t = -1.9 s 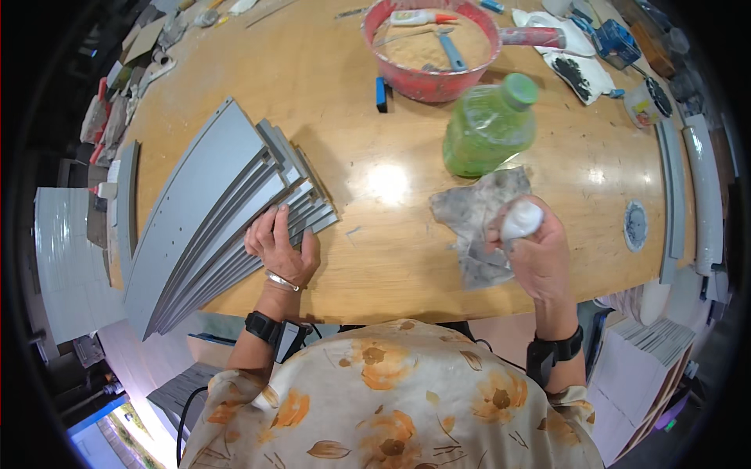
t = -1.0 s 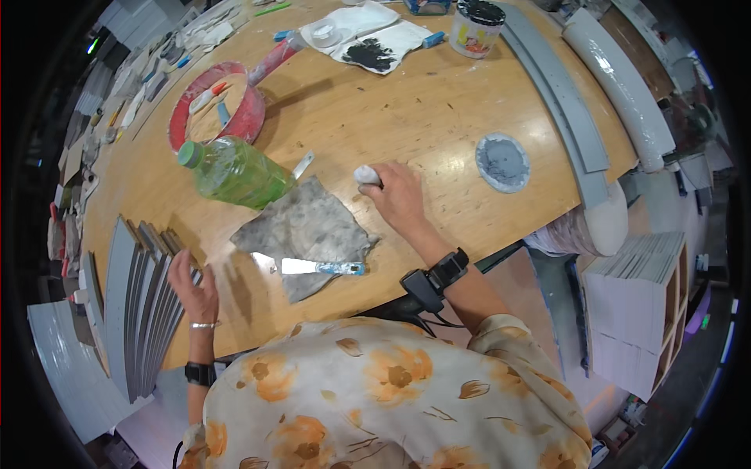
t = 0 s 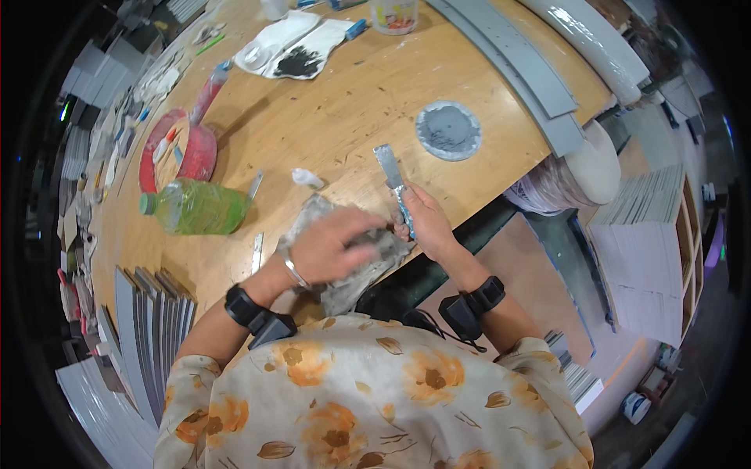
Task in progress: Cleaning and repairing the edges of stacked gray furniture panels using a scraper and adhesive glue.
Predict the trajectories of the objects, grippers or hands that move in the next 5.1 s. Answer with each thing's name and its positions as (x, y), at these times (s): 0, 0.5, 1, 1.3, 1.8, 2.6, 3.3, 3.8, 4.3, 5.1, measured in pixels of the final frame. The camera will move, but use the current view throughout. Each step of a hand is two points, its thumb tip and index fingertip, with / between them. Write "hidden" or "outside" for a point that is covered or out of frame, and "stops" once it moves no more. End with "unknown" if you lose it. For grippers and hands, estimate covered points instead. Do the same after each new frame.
blue-handled metal scraper: (397, 190) (460, 170) (456, 142) (446, 138) (452, 144) (274, 263) (190, 292) stops
stained gray rag: (338, 256) (296, 218) stops
left hand: (364, 245)/(374, 223) (393, 233)/(400, 200) (437, 191)/(434, 156) (438, 192)/(436, 158) (438, 191)/(435, 157) (203, 262)/(190, 242) (131, 327)/(121, 317) (129, 327)/(119, 316) unknown
right hand: (402, 191)/(388, 195) (464, 173)/(462, 162) (469, 152)/(459, 135) (465, 150)/(452, 132) (463, 150)/(452, 132) (275, 263)/(261, 253) (192, 297)/(192, 288) (190, 297)/(186, 286) (192, 302)/(188, 289) (195, 303)/(187, 290)

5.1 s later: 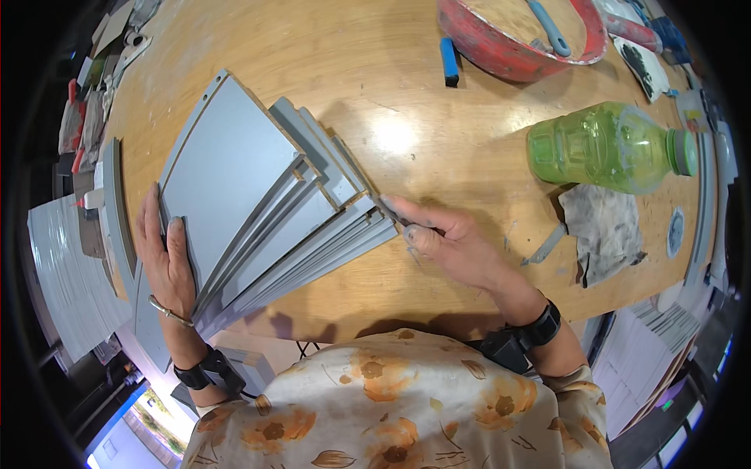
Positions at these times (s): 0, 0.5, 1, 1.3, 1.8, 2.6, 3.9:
blue-handled metal scraper: (401, 219) (393, 219) (391, 212) (414, 199) (402, 230) (403, 214) (405, 199)
right hand: (405, 238)/(383, 199) (401, 235)/(382, 200) (405, 230)/(382, 198) (407, 220)/(391, 186) (409, 240)/(393, 209) (436, 257)/(407, 219) (417, 214)/(396, 175)

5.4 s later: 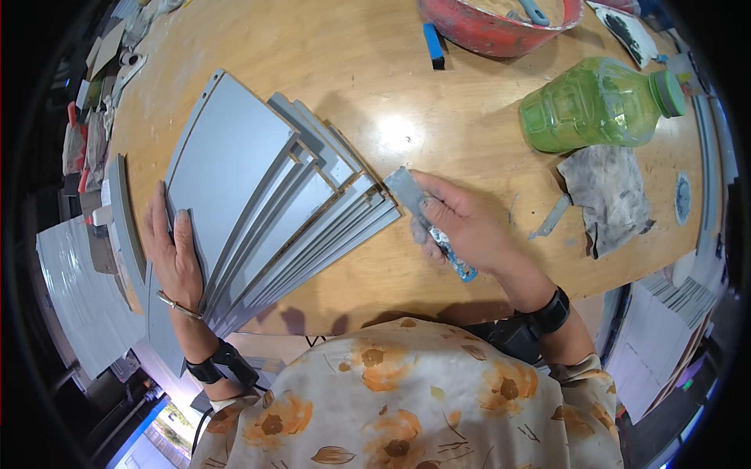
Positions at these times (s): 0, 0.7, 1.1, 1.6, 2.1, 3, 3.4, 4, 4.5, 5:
blue-handled metal scraper: (429, 223) (386, 177) (419, 209) (408, 189) (616, 201) (674, 198) (668, 199) (669, 229) (490, 234) (424, 214)
stained gray rag: (606, 197) (606, 197) (606, 197) (606, 197) (606, 197) (606, 197) (606, 197) (604, 170) (608, 195) (608, 195)
left hand: (179, 212)/(159, 184) (189, 210)/(164, 184) (190, 208)/(165, 182) (182, 208)/(161, 182) (487, 225)/(519, 180) (653, 229)/(661, 200) (650, 232)/(659, 201) (635, 213)/(645, 191) (182, 207)/(163, 187) (178, 201)/(162, 179)
right hand: (420, 204)/(398, 178) (421, 206)/(396, 174) (452, 224)/(422, 193) (425, 206)/(406, 169) (619, 220)/(616, 195) (677, 211)/(677, 197) (672, 210)/(671, 198) (674, 220)/(668, 196) (482, 223)/(451, 204) (413, 193)/(392, 178)

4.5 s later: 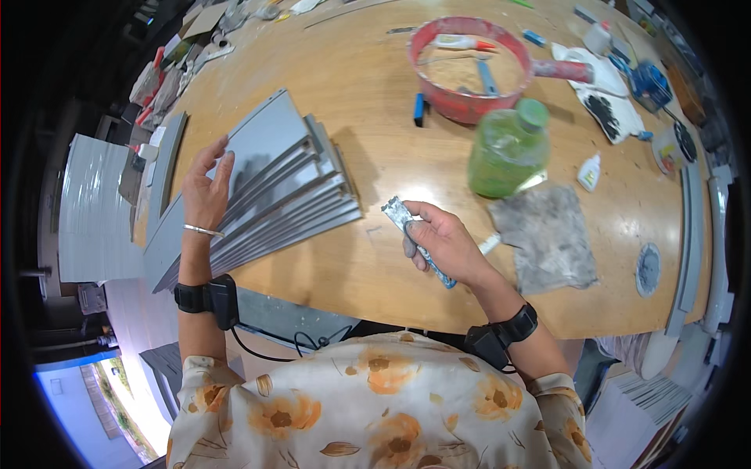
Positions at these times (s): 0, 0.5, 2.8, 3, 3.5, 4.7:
blue-handled metal scraper: (417, 239) (378, 220) (370, 203) (368, 207) (367, 206) (379, 177)
right hand: (409, 226)/(394, 212) (374, 203)/(366, 192) (367, 204)/(358, 186) (365, 206)/(356, 187) (366, 214)/(360, 194) (383, 196)/(377, 170)

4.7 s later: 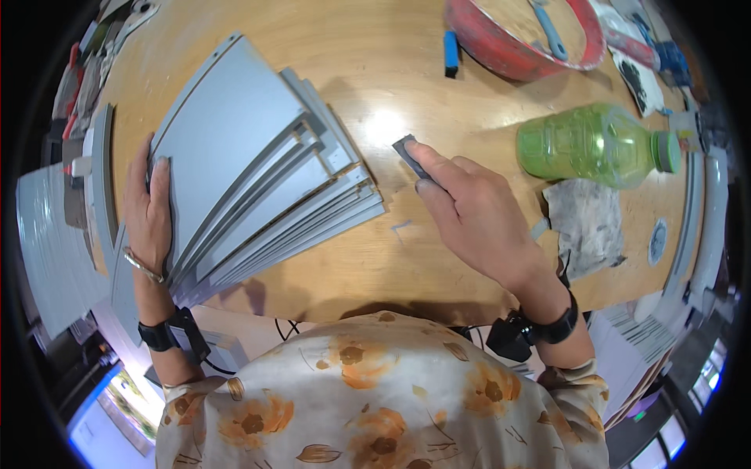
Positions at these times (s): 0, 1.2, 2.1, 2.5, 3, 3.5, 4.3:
blue-handled metal scraper: (415, 162) (406, 199) (392, 175) (385, 180) (410, 174) (395, 184) (408, 173)
right hand: (426, 191)/(411, 149) (404, 200)/(385, 168) (419, 214)/(396, 171) (413, 220)/(386, 182) (412, 194)/(408, 151) (395, 201)/(389, 157) (409, 191)/(399, 150)

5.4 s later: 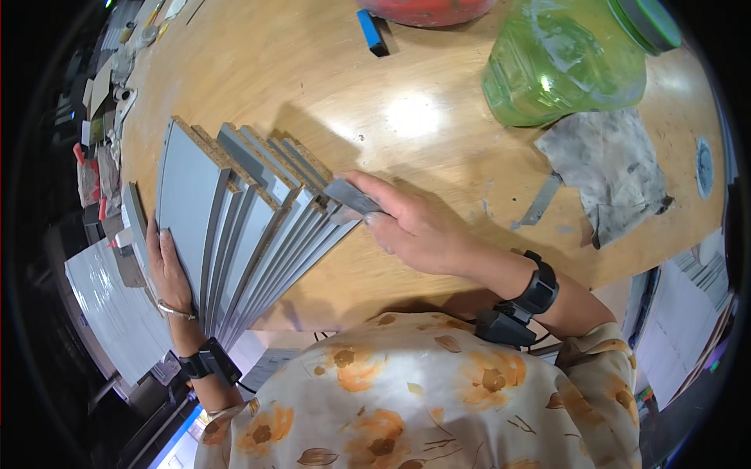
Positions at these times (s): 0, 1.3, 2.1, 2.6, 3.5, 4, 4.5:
blue-handled metal scraper: (357, 200) (312, 182) (321, 190) (313, 187) (476, 234) stops
stained gray rag: (604, 172) (604, 172) (604, 172) (604, 172) (604, 172) (636, 158) (680, 171)
green plastic bottle: (569, 61) (569, 61) (569, 61) (569, 61) (569, 61) (548, 52) (622, 132)
left hand: (161, 232)/(153, 212) (264, 243)/(197, 223) unknown
right hand: (371, 216)/(341, 172) (323, 160)/(299, 180) (326, 172)/(303, 192) (322, 172)/(302, 188) (562, 164)/(569, 115) (592, 130)/(589, 116) (676, 118)/(654, 95)

